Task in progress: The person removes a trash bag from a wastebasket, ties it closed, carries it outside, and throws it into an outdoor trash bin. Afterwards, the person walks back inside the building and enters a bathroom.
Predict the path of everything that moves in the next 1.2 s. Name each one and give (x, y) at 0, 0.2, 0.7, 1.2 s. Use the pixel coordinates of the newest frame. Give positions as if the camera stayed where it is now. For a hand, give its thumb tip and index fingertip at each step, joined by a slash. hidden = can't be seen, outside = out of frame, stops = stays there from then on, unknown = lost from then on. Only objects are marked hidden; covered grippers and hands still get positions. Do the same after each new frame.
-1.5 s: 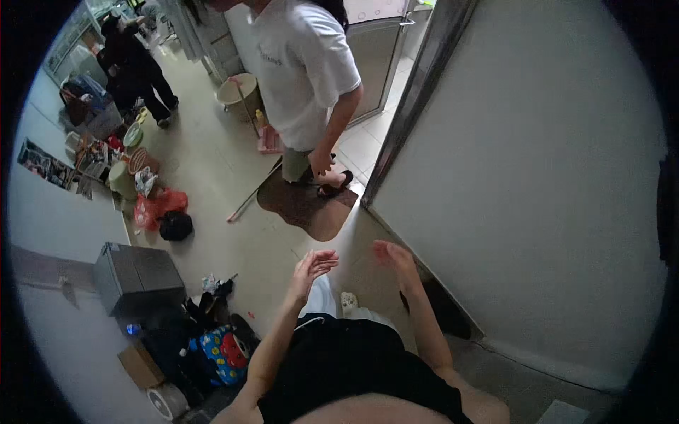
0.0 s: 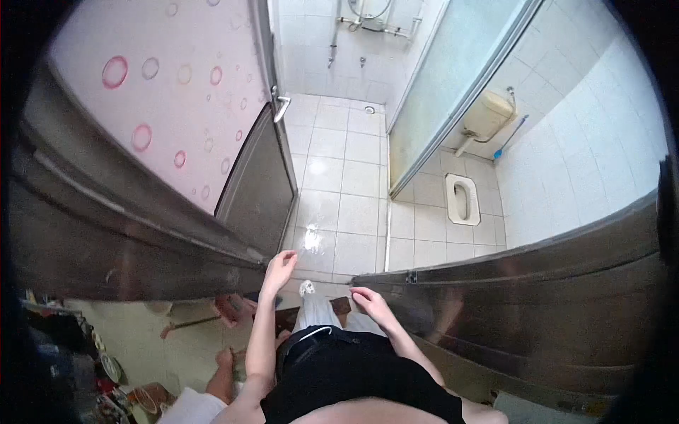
left hand: (296, 257)/(292, 253) (290, 225)/(290, 223) (305, 143)/(304, 144) (311, 78)/(307, 80)
right hand: (354, 294)/(352, 288) (338, 247)/(335, 243) (402, 69)/(372, 68) (321, 32)/(313, 44)

